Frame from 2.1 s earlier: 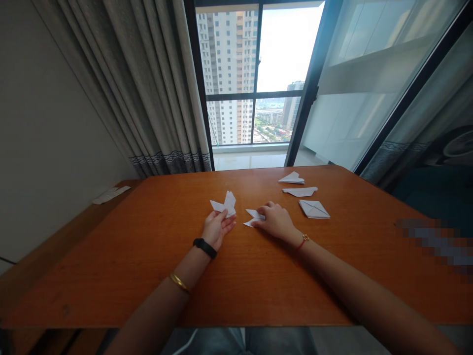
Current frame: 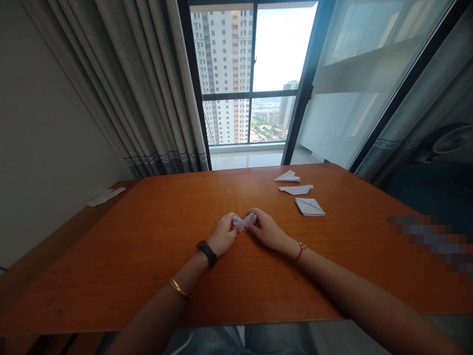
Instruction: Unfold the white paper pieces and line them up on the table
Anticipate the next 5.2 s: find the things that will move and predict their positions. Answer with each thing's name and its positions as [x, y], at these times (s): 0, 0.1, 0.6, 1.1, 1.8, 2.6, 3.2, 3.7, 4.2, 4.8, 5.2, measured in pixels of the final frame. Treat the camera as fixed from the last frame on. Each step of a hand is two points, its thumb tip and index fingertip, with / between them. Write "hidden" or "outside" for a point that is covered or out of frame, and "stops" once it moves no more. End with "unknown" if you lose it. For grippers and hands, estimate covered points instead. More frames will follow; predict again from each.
white paper butterfly: [243, 222] [244, 223] [243, 222] [244, 222] [287, 226] [324, 230] stops
left hand: [240, 228]/[242, 225] [240, 228]/[243, 223] [241, 226]/[241, 221] [243, 224]/[242, 225] [248, 222]/[244, 218] [243, 218]/[242, 219] [244, 220]/[242, 225] [254, 238]/[243, 248] [252, 240]/[242, 247] stops

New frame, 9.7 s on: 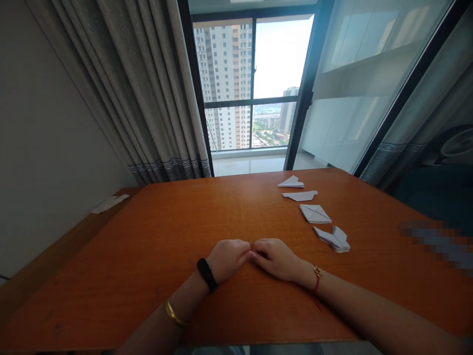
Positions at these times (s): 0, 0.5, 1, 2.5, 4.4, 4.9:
left hand: [255, 254]/[246, 259] [255, 254]/[246, 259] [255, 255]/[247, 259] outside unknown

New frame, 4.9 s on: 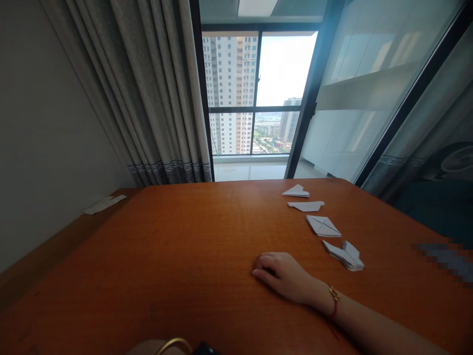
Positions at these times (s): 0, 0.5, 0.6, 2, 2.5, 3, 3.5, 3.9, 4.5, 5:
white paper butterfly: [344, 254] [344, 254] [344, 254] [335, 247] [334, 229] [313, 217] [313, 217] hidden hidden hidden
square folded white paper: [323, 226] [323, 226] [323, 226] [323, 226] [323, 226] [323, 226] [323, 226] [305, 236] [273, 254] [270, 254]
long flat folded white paper: [307, 206] [307, 206] [307, 206] [307, 206] [307, 206] [307, 206] [307, 206] [296, 204] [279, 201] [267, 205]
white paper airplane: [296, 191] [296, 191] [296, 191] [296, 191] [296, 191] [296, 191] [306, 189] hidden hidden hidden
right hand: [256, 273]/[256, 277] [257, 270]/[255, 277] [258, 273]/[258, 279] [328, 249]/[338, 239] [341, 236]/[338, 233] [293, 195]/[301, 183] [306, 190]/[314, 193] unknown

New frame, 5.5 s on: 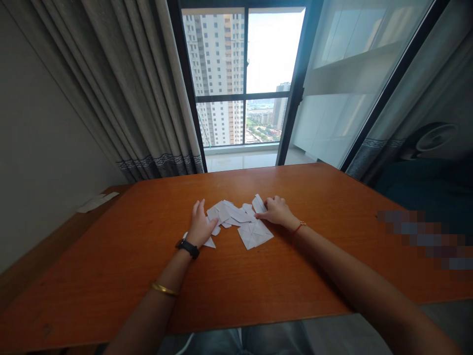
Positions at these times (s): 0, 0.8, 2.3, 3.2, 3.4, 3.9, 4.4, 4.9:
square folded white paper: [255, 234] [253, 238] [228, 221] hidden hidden hidden hidden hidden
long flat folded white paper: [238, 212] [235, 224] hidden hidden hidden hidden hidden hidden
white paper airplane: [205, 242] hidden [193, 246] [221, 232] [221, 232] [223, 238] [227, 241] [210, 212]
white paper airplane: [208, 220] [208, 220] [208, 220] [212, 200] [208, 200] [228, 217] [230, 220] hidden
left hand: [217, 217]/[205, 200] [238, 240]/[228, 204] [200, 248]/[194, 230] [215, 201]/[208, 198] [207, 195]/[202, 192] [231, 234]/[222, 209] [237, 242]/[229, 207] [217, 204]/[207, 195]
right hand: [256, 214]/[264, 207] [255, 240]/[260, 223] [243, 233]/[238, 212] [245, 217]/[244, 205] [246, 217]/[244, 206] [251, 224]/[250, 216] [249, 215]/[248, 207] [251, 217]/[247, 213]

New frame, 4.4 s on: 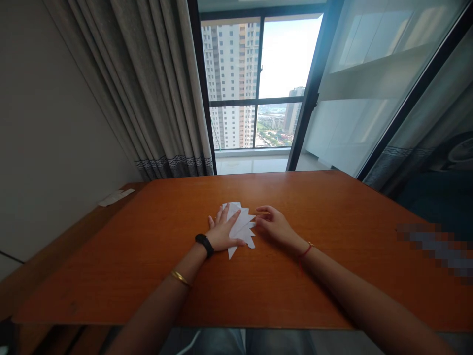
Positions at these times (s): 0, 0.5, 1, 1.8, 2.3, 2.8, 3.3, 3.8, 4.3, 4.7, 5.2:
long flat folded white paper: hidden hidden hidden [192, 183] [251, 213] [255, 236] [251, 238] [257, 246] [251, 240] stops
white paper airplane: [234, 243] [219, 213] hidden hidden hidden hidden hidden hidden hidden hidden hidden
left hand: [244, 244]/[238, 209] [226, 205]/[217, 196] [199, 205]/[195, 196] [178, 184]/[183, 182] [230, 209]/[234, 212] [190, 201]/[195, 194] [195, 201]/[200, 196] [193, 193]/[195, 191] [162, 191]/[164, 183] [166, 203]/[168, 198] [174, 196]/[166, 190]
right hand: [258, 218]/[257, 211] [260, 220]/[256, 216] [253, 231]/[248, 223] [258, 218]/[257, 215] [263, 212]/[264, 215] [277, 228]/[263, 228] [259, 240]/[249, 230] [265, 250]/[253, 235] [256, 245]/[256, 233] stops

